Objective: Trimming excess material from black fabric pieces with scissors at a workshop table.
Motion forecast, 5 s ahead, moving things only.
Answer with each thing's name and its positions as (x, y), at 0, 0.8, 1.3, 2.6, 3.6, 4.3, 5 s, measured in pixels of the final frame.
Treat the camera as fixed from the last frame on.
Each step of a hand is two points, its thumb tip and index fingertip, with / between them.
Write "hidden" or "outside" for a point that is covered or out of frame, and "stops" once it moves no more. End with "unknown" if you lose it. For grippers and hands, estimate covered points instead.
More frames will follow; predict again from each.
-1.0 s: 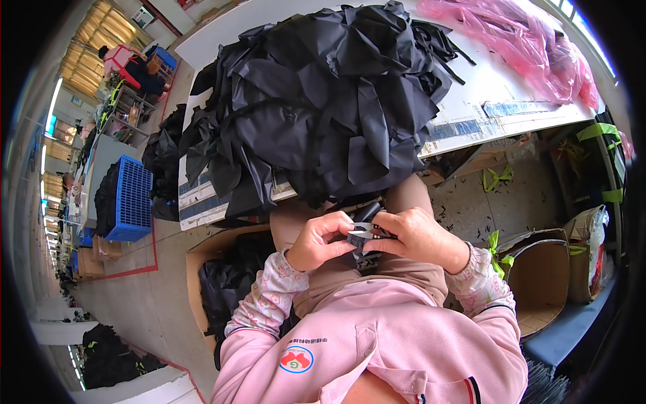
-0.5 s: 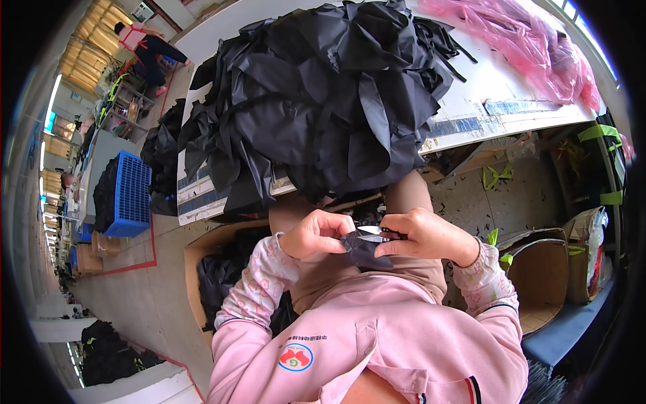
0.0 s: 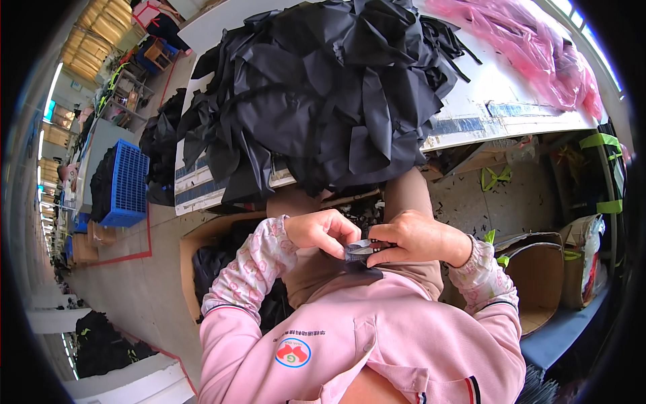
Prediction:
small black thread scissors: (369, 246) (373, 247) (368, 218) (396, 158) (400, 269) hidden (351, 108)
black fabric piece: (359, 260) (359, 264) (357, 213) (264, 255) hidden hidden hidden
black fabric piece with strap: hidden hidden hidden (372, 124) (351, 205) (553, 319) (324, 166)
left hand: (344, 257)/(347, 256) (344, 265)/(347, 262) (351, 219)/(352, 213) (258, 307)/(252, 301) (307, 122)/(326, 126) (304, 112)/(311, 137) (336, 195)/(335, 168)
right hand: (373, 265)/(386, 246) (375, 264)/(388, 247) (367, 236)/(385, 221) (388, 162)/(403, 157) (393, 292)/(389, 284) (554, 317)/(561, 310) (321, 127)/(328, 123)

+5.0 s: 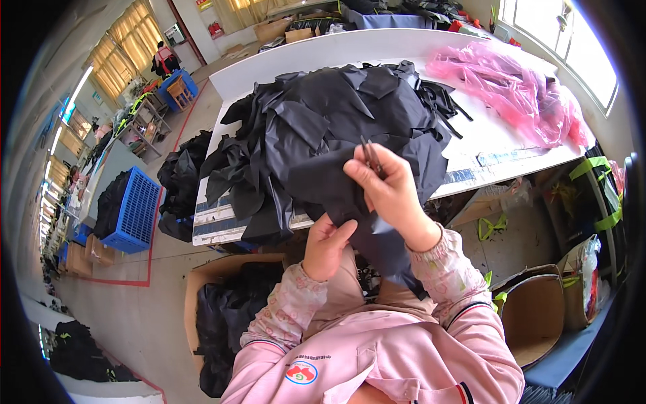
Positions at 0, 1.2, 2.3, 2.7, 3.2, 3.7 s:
small black thread scissors: (371, 158) (441, 214) (383, 247) (379, 253) (375, 260) (372, 267)
black fabric piece with strap: (348, 202) (372, 223) (344, 305) (348, 305) (339, 312) (351, 294)
left hand: (355, 227)/(354, 207) (338, 233)/(328, 204) (302, 306)/(303, 301) (317, 311)/(320, 306) (308, 319)/(313, 313) (321, 306)/(322, 301)
right hand: (350, 171)/(354, 169) (413, 215)/(422, 202) (378, 249)/(377, 251) (374, 253)/(373, 255) (368, 299)/(368, 302) (374, 269)/(377, 270)

